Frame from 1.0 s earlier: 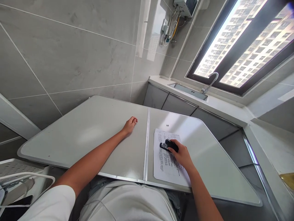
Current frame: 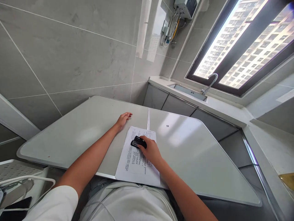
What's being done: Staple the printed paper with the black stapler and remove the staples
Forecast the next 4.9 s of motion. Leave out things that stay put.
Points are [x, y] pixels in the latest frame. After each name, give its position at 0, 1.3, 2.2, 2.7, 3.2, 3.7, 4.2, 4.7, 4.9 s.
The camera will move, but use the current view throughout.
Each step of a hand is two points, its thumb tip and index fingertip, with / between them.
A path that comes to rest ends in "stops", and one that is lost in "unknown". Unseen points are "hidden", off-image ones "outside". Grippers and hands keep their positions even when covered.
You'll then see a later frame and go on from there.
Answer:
black stapler with orange button: [139, 143] [126, 137] stops
printed paper: [139, 156] [123, 148] stops
left hand: [130, 114]/[132, 115] [118, 111]/[119, 113] [117, 111]/[117, 113] [117, 114]/[117, 114] [116, 119]/[118, 118] [119, 117]/[120, 119] stops
right hand: [139, 145]/[138, 139] [166, 124]/[169, 121] [127, 116]/[128, 118] [145, 118]/[145, 121] [169, 130]/[169, 134] [169, 130]/[171, 133] stops

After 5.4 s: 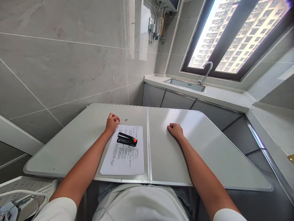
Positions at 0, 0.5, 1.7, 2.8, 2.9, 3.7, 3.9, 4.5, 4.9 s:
left hand: [117, 120]/[120, 122] [117, 122]/[120, 123] [118, 121]/[118, 116] [118, 123]/[117, 117] [119, 123]/[117, 117] [126, 125]/[129, 125] [129, 126]/[129, 126] [127, 125]/[128, 127] [127, 124]/[128, 126]
right hand: [169, 127]/[172, 130] [169, 127]/[172, 130] [169, 127]/[172, 130] [169, 127]/[173, 129] [169, 127]/[173, 130] [169, 127]/[172, 130] [169, 127]/[172, 130] [169, 127]/[172, 130] [156, 126]/[161, 131]

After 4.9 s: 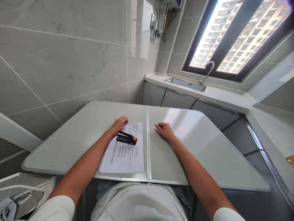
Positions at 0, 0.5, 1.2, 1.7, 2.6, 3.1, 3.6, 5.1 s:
black stapler with orange button: [126, 138] [126, 138] [126, 138] [134, 140] [146, 140] [147, 140] [146, 139] [148, 137]
printed paper: [124, 148] [124, 148] [125, 147] [132, 150] [147, 150] stops
left hand: [126, 122]/[127, 124] [126, 121]/[127, 123] [126, 121]/[126, 123] [129, 123]/[131, 123] [128, 125]/[130, 126] [133, 135]/[137, 131] stops
right hand: [156, 125]/[161, 130] [140, 138]/[146, 141] [140, 140]/[141, 146] [147, 139]/[147, 147] [161, 142]/[164, 149] [164, 143]/[165, 148] [146, 140]/[145, 135] [160, 131]/[161, 140]

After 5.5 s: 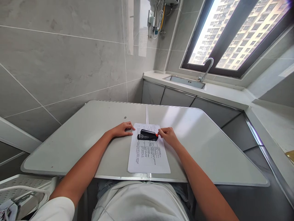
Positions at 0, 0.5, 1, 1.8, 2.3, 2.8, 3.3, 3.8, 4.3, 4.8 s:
black stapler with orange button: [148, 135] [148, 135] [147, 135] [153, 129] [146, 135] [155, 128] [147, 140] stops
left hand: [133, 134]/[135, 131] [133, 134]/[135, 131] [133, 134]/[135, 131] [130, 116]/[136, 116] [131, 119]/[139, 119] [121, 114]/[127, 117] [118, 113]/[124, 117] [119, 113]/[124, 117] [121, 113]/[125, 118] [123, 114]/[127, 117]
right hand: [160, 130]/[160, 138] [160, 131]/[160, 138] [157, 129]/[156, 134] [156, 133]/[154, 129] [152, 140]/[146, 139] [155, 130]/[156, 128] [149, 142]/[150, 139] [150, 140]/[149, 137] [151, 140]/[149, 136] [151, 132]/[150, 130]

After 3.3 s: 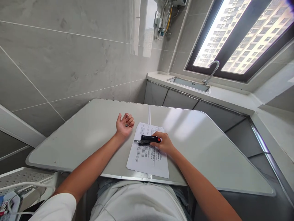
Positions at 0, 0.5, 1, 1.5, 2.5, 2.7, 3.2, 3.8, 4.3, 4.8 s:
small strip of staples: [126, 125] [127, 126] [127, 127] [128, 127] [139, 121] [142, 119] hidden hidden hidden [175, 124]
left hand: [122, 112]/[127, 117] [122, 113]/[127, 117] [125, 113]/[128, 117] [126, 113]/[130, 116] [127, 113]/[134, 115] [127, 113]/[134, 115] [127, 113]/[130, 116] [127, 122]/[130, 117] [129, 122]/[131, 124] [131, 120]/[133, 118]
right hand: [151, 143]/[152, 140] [152, 141]/[151, 138] [153, 141]/[151, 137] [154, 132]/[152, 130] [136, 127]/[133, 129] [149, 120]/[148, 121] [154, 125]/[152, 124] [145, 129]/[144, 128] [176, 120]/[175, 120] [172, 123]/[170, 123]

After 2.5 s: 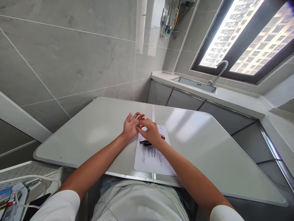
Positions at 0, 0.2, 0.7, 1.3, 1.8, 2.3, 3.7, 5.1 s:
black stapler with orange button: [151, 141] [151, 141] [151, 141] [151, 141] [151, 141] [151, 141] [151, 141] [153, 130]
small strip of staples: [145, 120] [147, 119] hidden hidden hidden [180, 125] [175, 120] [175, 120]
left hand: [132, 112]/[138, 114] [132, 112]/[139, 114] [132, 112]/[135, 115] [131, 121]/[134, 116] [133, 121]/[135, 123] [135, 119]/[137, 117] [141, 122]/[141, 122] [148, 131]/[149, 125]
right hand: [140, 126]/[138, 128] [154, 119]/[153, 120] [158, 125]/[156, 124] [149, 128]/[148, 128] [181, 120]/[180, 120] [176, 124]/[174, 123] [177, 122]/[176, 120] [154, 133]/[153, 128]

